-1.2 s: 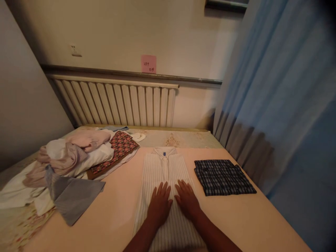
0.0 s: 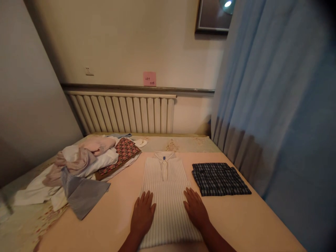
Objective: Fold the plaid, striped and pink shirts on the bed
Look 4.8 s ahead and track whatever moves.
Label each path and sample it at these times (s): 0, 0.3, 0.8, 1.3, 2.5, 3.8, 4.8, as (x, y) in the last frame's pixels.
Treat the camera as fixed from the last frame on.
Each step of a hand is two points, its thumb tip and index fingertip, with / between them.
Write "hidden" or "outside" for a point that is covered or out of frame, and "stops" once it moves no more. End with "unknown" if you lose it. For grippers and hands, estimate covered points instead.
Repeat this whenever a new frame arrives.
left hand: (153, 204)/(153, 194) (153, 204)/(153, 194) (153, 204)/(153, 194) (153, 204)/(153, 194) (152, 207)/(151, 196) (154, 228)/(155, 212) (131, 242)/(145, 228)
right hand: (186, 202)/(184, 192) (186, 201)/(184, 192) (187, 201)/(184, 192) (186, 201)/(184, 192) (188, 204)/(186, 195) (177, 233)/(175, 217) (204, 235)/(191, 222)

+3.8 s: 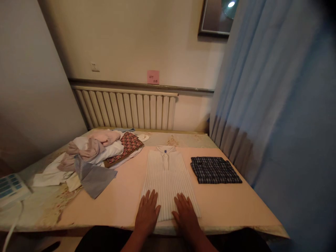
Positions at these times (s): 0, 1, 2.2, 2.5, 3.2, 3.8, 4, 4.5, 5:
white striped shirt: (167, 182) (167, 182) (170, 192) (169, 186) (168, 185) stops
left hand: (158, 206)/(158, 194) (138, 216)/(150, 206) (136, 197)/(140, 194) (148, 165)/(149, 168) (151, 163)/(150, 166) (165, 187)/(166, 179) (165, 187)/(165, 179) (157, 189)/(156, 180) (148, 192)/(149, 183)
right hand: (177, 211)/(175, 198) (200, 213)/(188, 203) (208, 197)/(203, 193) (191, 167)/(189, 169) (187, 167)/(187, 168) (169, 191)/(167, 184) (169, 193)/(168, 184) (177, 193)/(178, 184) (181, 177)/(179, 171)

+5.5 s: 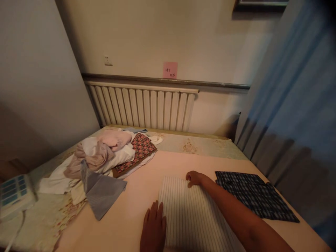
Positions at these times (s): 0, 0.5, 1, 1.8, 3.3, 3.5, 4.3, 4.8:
white striped shirt: (192, 212) (192, 210) (184, 203) (191, 218) (190, 216) (189, 215) (190, 219) (191, 221)
left hand: (161, 219)/(163, 205) (161, 218)/(158, 204) (149, 216)/(149, 206) (180, 226)/(184, 211) (158, 230)/(155, 238) (156, 231)/(153, 237) (155, 232)/(152, 240) (153, 238)/(152, 244)
right hand: (191, 188)/(187, 181) (192, 183)/(189, 181) (191, 213)/(192, 214) (212, 237)/(201, 221) (233, 250)/outside (236, 251)/outside (233, 251)/outside (235, 251)/outside

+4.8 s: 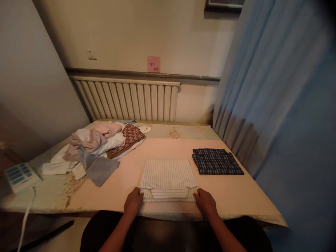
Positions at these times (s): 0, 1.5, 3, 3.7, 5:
left hand: (141, 193)/(140, 196) (170, 185)/(171, 175) (159, 184)/(158, 175) (151, 182)/(148, 175) (140, 186)/(140, 186)
right hand: (196, 193)/(198, 197) (198, 193)/(199, 198) (185, 184)/(185, 176) (186, 183)/(186, 176) (185, 188)/(187, 192)

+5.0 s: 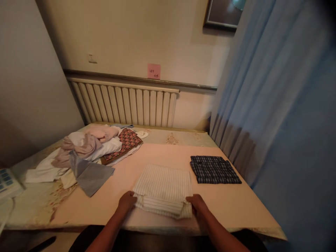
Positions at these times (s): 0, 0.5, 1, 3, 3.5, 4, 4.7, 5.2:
white striped shirt: (164, 189) (156, 200) (156, 201) (157, 209) (157, 207) (167, 199) (215, 162) (216, 164)
left hand: (135, 197)/(136, 197) (126, 191)/(125, 189) (143, 237)/(143, 235) (130, 216)/(129, 213) (131, 215)/(130, 211) unknown
right hand: (184, 199)/(186, 203) (161, 235)/(160, 234) (183, 207)/(184, 210) (189, 210)/(191, 210) unknown

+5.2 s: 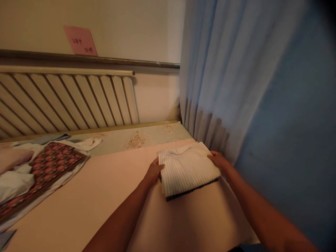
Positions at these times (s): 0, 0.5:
left hand: (165, 166)/(165, 157) (163, 170)/(159, 164)

